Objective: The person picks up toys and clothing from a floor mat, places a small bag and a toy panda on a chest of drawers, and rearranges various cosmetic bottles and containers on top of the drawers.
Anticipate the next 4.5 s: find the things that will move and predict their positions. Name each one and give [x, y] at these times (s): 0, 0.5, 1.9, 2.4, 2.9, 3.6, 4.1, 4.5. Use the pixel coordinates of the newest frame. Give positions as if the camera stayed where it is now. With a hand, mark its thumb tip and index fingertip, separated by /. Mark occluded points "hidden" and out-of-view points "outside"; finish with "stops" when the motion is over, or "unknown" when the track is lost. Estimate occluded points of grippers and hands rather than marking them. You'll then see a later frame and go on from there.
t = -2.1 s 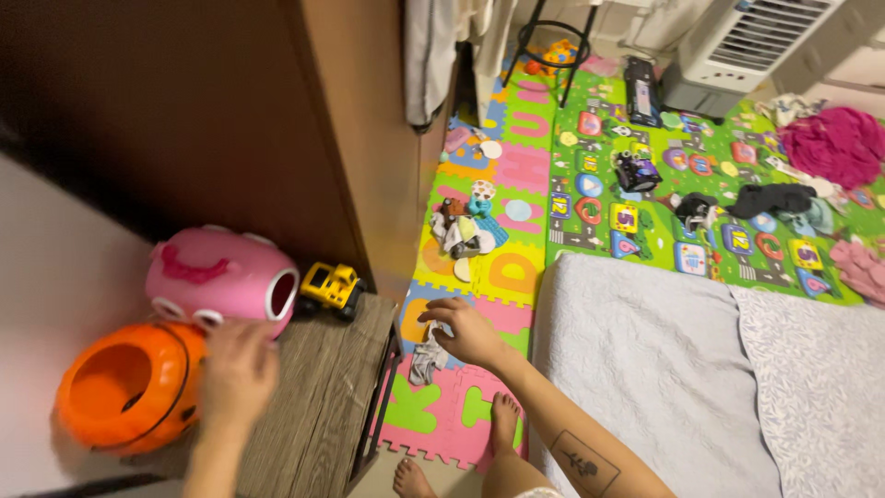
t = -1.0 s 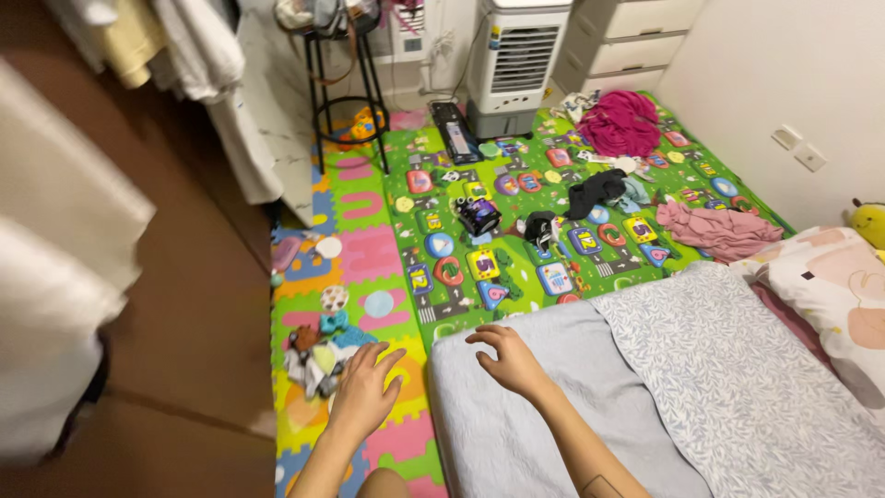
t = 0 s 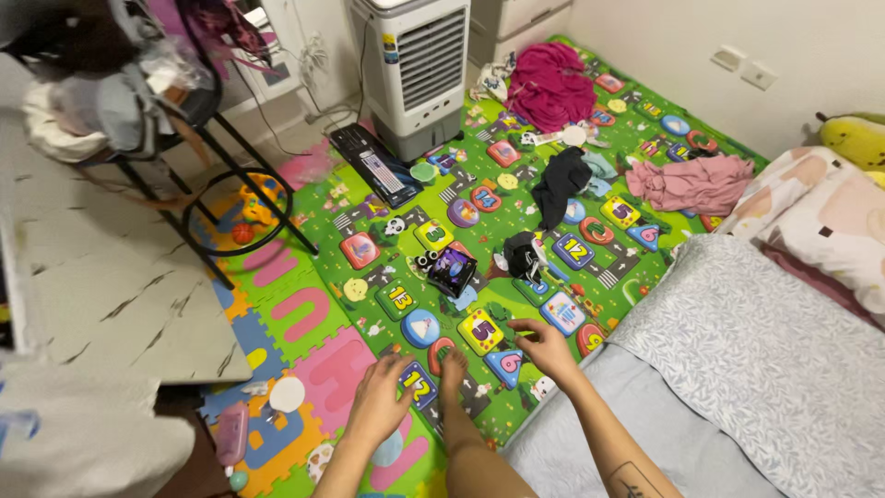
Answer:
black and purple pad pack: [451, 271] [451, 271] [462, 215] [515, 88] outside outside outside outside
white and black toy car: [425, 260] [425, 260] [411, 255] hidden hidden outside outside outside
left hand: [412, 388]/[410, 356] [407, 285]/[406, 267] [417, 232]/[419, 235] unknown
right hand: [517, 340]/[510, 325] [489, 246]/[493, 247] [477, 208]/[481, 210] [546, 88]/[539, 87] outside outside outside outside

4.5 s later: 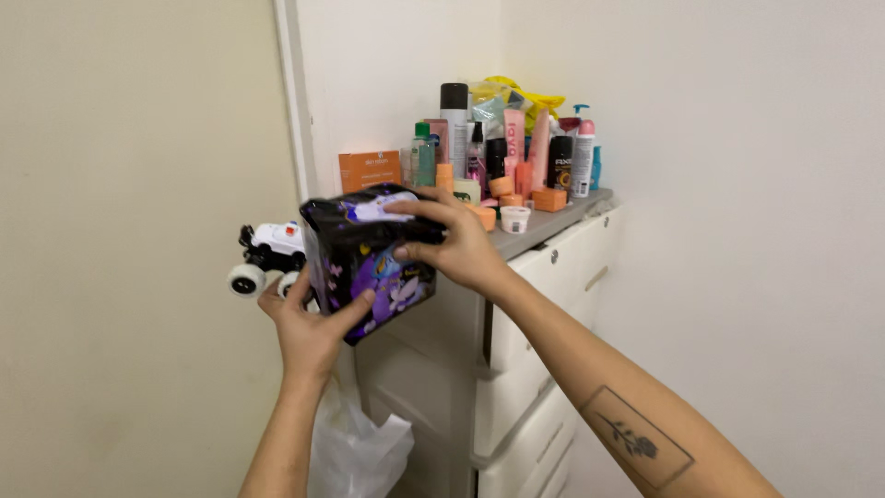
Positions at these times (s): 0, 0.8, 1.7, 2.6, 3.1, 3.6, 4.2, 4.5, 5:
black and purple pad pack: [371, 260] [385, 173] [377, 180] [428, 176] hidden hidden hidden hidden hidden
white and black toy car: [272, 259] [319, 184] [326, 183] [335, 276] outside hidden hidden hidden hidden
left hand: [369, 294]/[322, 259] [381, 180]/[352, 174] [376, 188]/[353, 179] [353, 307]/[360, 294] outside unknown
right hand: [397, 261]/[391, 209] [439, 154]/[432, 140] [463, 179]/[456, 166] [404, 271]/[395, 236] outside unknown

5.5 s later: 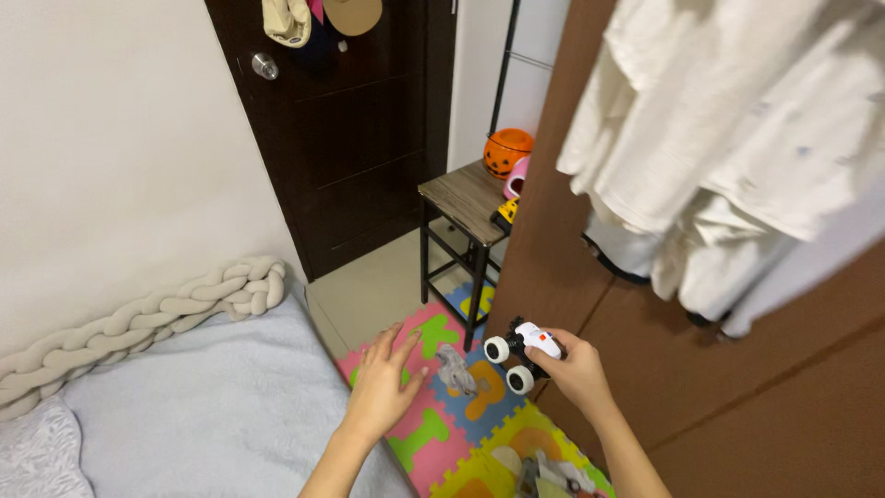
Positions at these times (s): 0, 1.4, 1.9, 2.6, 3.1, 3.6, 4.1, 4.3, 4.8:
white and black toy car: [524, 353] [467, 138] [472, 138] [468, 124] hidden hidden hidden hidden hidden
left hand: [426, 373]/[417, 332] [435, 140]/[447, 130] [430, 138]/[443, 131] [450, 147]/[470, 138] [463, 236]/[487, 239] [504, 376]/[535, 390] outside outside outside
right hand: [530, 349]/[534, 337] [461, 144]/[479, 141] [465, 146]/[482, 141] [463, 147]/[479, 142] [465, 254]/[483, 252] [496, 438]/[523, 447] outside outside outside

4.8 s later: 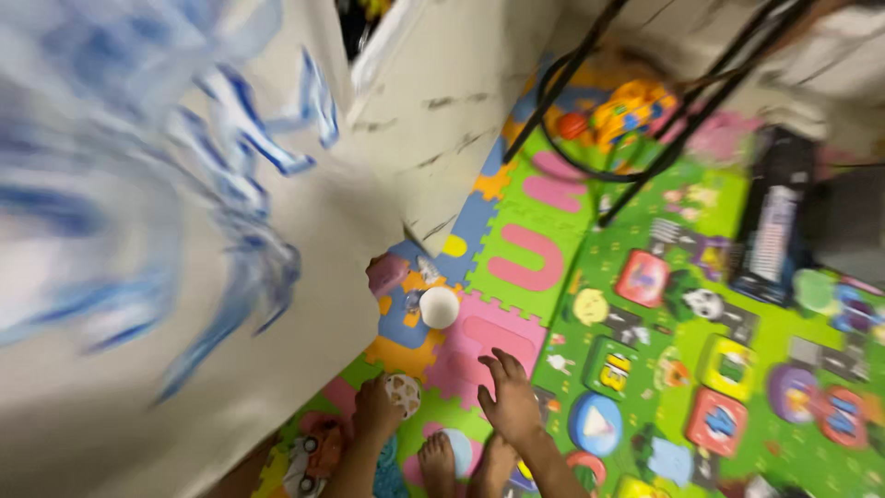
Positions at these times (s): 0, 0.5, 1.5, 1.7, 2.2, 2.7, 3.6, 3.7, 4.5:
pink ethyl alcohol bottle: [387, 273] [407, 323] [661, 422] [789, 462] outside outside hidden hidden hidden
left hand: [400, 408]/[386, 376] [419, 337]/[393, 328] [720, 428]/[712, 407] [853, 460]/[838, 429] outside outside unknown
right hand: [483, 392]/[484, 361] [485, 361]/[476, 340] [783, 436]/[796, 374] outside outside unknown

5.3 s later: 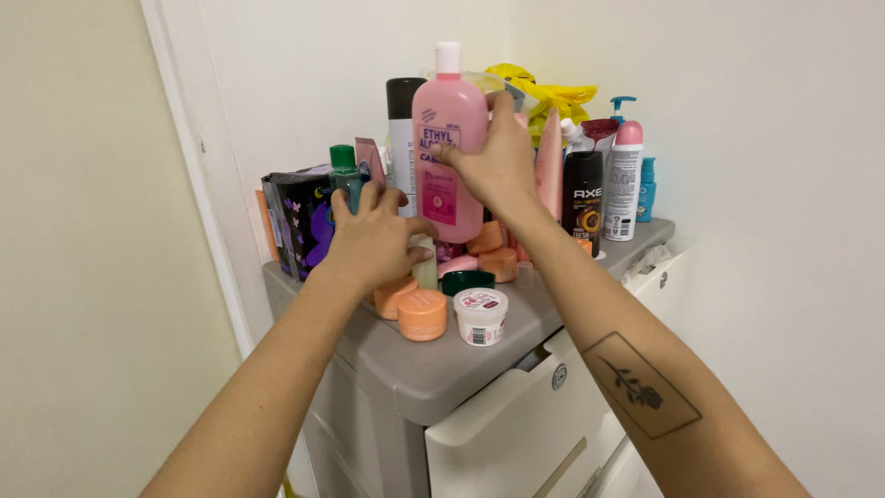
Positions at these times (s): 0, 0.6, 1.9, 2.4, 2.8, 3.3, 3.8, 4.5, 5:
pink ethyl alcohol bottle: [449, 155] [423, 172] [411, 153] stops
Herbalene petroleum jelly jar: [423, 263] [423, 263] [425, 217] [421, 185] [411, 179] [412, 185] [413, 192] [446, 191] [448, 197]
dark green jar lid: [467, 282] [467, 282] [467, 282] [467, 282] [467, 282] [467, 282] [474, 253] [436, 133] [439, 151]
slim orange bottle: [384, 243] [385, 229] [390, 218] hidden hidden hidden hidden hidden hidden
small orange cream jar: [485, 237] [485, 237] [485, 237] [485, 237] [486, 249] [504, 212] [465, 221] stops
left hand: [426, 260]/[430, 234] [382, 219]/[352, 197] [430, 243]/[382, 189] [445, 224]/[405, 185] [441, 215]/[392, 181] [438, 222]/[391, 185] [440, 230]/[394, 191] [472, 231]/[422, 186] [470, 243]/[433, 172]
right hand: [436, 152]/[482, 107] [419, 168]/[459, 133] [416, 198]/[444, 148] [470, 178]/[469, 144] [488, 242]/[475, 228] [498, 204]/[502, 193] [505, 276]/[466, 249] [462, 134]/[494, 145] [453, 161]/[447, 131]

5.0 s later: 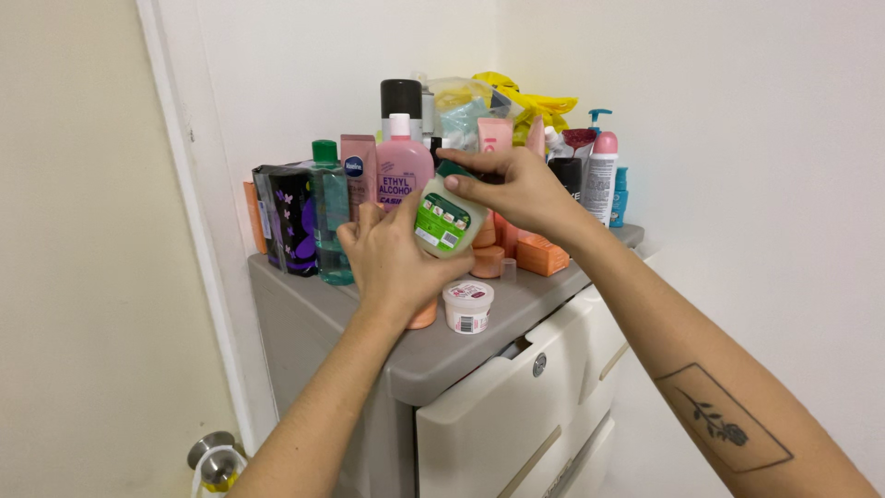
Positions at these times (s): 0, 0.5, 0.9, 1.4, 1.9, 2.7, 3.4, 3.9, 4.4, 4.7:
Herbalene petroleum jelly jar: [448, 219] [438, 198] [440, 187] [435, 200] [428, 241] [421, 225] [376, 270] [361, 269] stops
dark green jar lid: [458, 172] [438, 155] [434, 146] [446, 155] [432, 205] [425, 188] [362, 237] stops
slim orange bottle: hidden [367, 220] [367, 220] [367, 220] [380, 245] [397, 260] [412, 274] [403, 254] [397, 250] [397, 250]
small orange cream jar: [422, 314] [422, 314] [422, 314] [422, 314] [422, 314] [428, 307] [339, 294] [346, 295] stops
left hand: [467, 263]/[429, 195] [466, 216]/[417, 147] [443, 189]/[419, 135] [436, 212]/[417, 189] [386, 251]/[360, 220] [447, 322]/[417, 281] [364, 315]/[337, 276] [371, 315]/[346, 284] stops
right hand: [450, 185]/[441, 156] [462, 249]/[456, 143] [436, 238]/[446, 137] [441, 177]/[429, 141] [410, 226]/[431, 197] [403, 204]/[428, 185] [347, 263]/[368, 221] [390, 221]/[397, 197] [359, 169]/[389, 151] [360, 161]/[371, 149]

